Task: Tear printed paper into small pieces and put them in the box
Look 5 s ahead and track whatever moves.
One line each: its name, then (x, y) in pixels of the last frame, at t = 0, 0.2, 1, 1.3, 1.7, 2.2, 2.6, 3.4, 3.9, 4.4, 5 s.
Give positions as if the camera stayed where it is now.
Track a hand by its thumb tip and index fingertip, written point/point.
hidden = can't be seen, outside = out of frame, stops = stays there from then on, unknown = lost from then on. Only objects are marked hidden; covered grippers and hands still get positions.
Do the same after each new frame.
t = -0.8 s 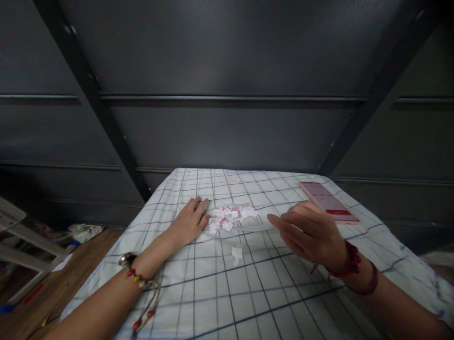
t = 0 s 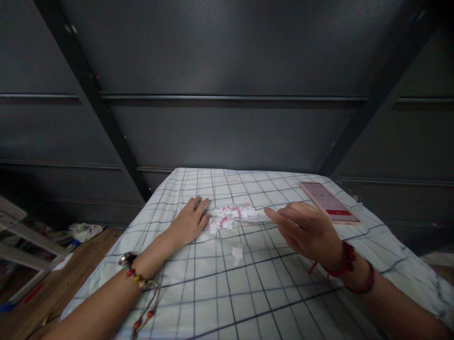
translucent slotted plastic scraper: (258, 216) (256, 220) (257, 222) (256, 220) (254, 223) (259, 228) (261, 242) (256, 228) (254, 233) (259, 235) (251, 230)
right hand: (282, 220)/(264, 215) (281, 223)/(263, 218) (281, 224)/(261, 217) (279, 224)/(260, 218) (275, 228)/(259, 225) (284, 228)/(269, 224) (289, 232)/(273, 230) (283, 226)/(267, 219) (278, 233)/(266, 228) (283, 232)/(268, 229) (270, 232)/(255, 229)

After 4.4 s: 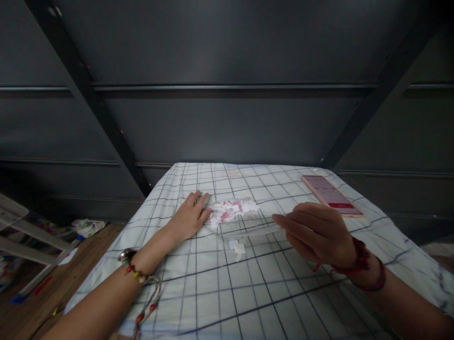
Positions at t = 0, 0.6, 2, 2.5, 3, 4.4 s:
translucent slotted plastic scraper: (260, 230) (252, 225) (259, 240) (252, 228) (253, 223) (262, 241)
small bunch of white paper scraps: (238, 248) (238, 248) (237, 261) stops
right hand: (285, 226)/(270, 224) (272, 226)/(256, 224) (280, 231)/(265, 230) (280, 227)/(264, 223) (265, 235)/(248, 233) (283, 234)/(269, 236)

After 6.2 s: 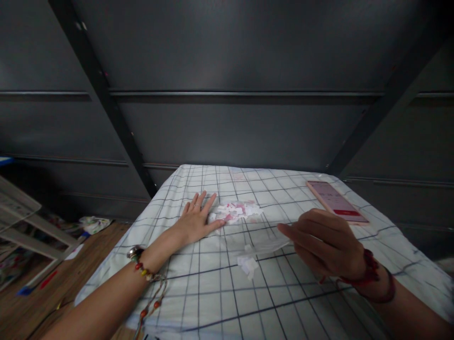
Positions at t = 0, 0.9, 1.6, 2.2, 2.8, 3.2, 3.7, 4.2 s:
translucent slotted plastic scraper: (270, 240) (288, 211) (263, 222) (259, 219) (260, 228) (260, 228) (268, 228) (268, 226)
left hand: (224, 221)/(214, 195) (223, 222)/(215, 196) (207, 206)/(202, 192) (208, 208)/(202, 193) unknown
right hand: (293, 236)/(279, 231) (308, 206)/(298, 200) (287, 225)/(269, 221) (281, 229)/(261, 224) (281, 230)/(265, 229) (283, 229)/(267, 229) (291, 227)/(274, 225) (293, 225)/(276, 222)

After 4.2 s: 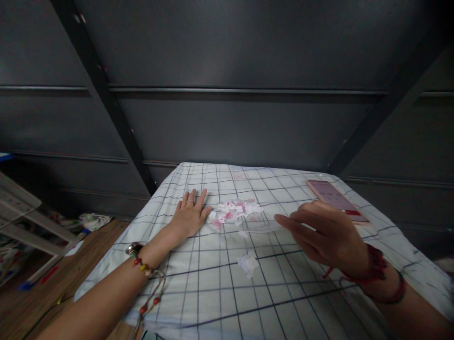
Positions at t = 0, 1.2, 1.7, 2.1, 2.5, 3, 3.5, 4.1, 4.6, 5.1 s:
translucent slotted plastic scraper: (269, 225) (282, 227) (264, 218) (259, 221) (262, 220) (260, 219) (258, 220) (270, 222) (280, 220) (279, 221)
right hand: (295, 223)/(277, 220) (303, 223)/(287, 218) (288, 224)/(268, 214) (281, 225)/(262, 223) (282, 222)/(266, 222) (285, 220)/(268, 218) (284, 222)/(270, 221) (291, 221)/(277, 218) (303, 217)/(289, 213) (303, 217)/(287, 214)

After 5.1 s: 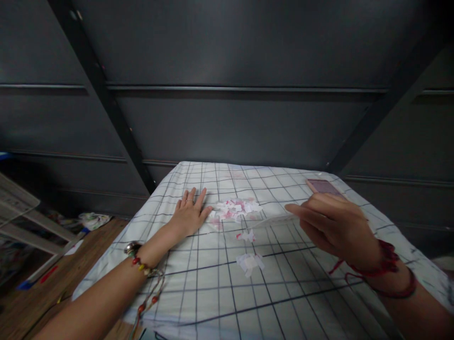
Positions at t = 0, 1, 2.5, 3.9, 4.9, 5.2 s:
translucent slotted plastic scraper: (277, 219) (278, 227) (297, 232) (283, 272) hidden (342, 256)
small bunch of white paper scraps: (250, 263) (250, 263) (250, 263) (270, 300) hidden hidden
left hand: (211, 207)/(205, 191) (211, 207)/(205, 190) (210, 205)/(202, 190) (193, 261)/(195, 231) (241, 320)/(237, 270) (230, 261)/(223, 226)
right hand: (300, 215)/(284, 212) (302, 221)/(286, 220) (318, 215)/(304, 222) (331, 273)/(296, 267) unknown

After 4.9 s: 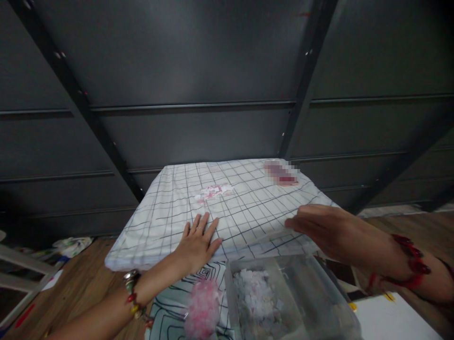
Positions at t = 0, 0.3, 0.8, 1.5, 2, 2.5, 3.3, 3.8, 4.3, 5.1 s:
translucent slotted plastic scraper: (280, 237) (260, 189) (240, 186) (233, 187) (230, 188) (232, 189) (215, 197) stops
left hand: (221, 238)/(217, 220) (212, 214)/(206, 199) (193, 196)/(185, 186) unknown
right hand: (299, 225)/(290, 233) (276, 185)/(261, 182) (256, 184)/(243, 181) (248, 183)/(237, 182) (243, 185)/(234, 185) (248, 185)/(237, 186) (232, 193)/(221, 189) (227, 188)/(217, 188) (222, 189)/(212, 191) (230, 189)/(219, 193)

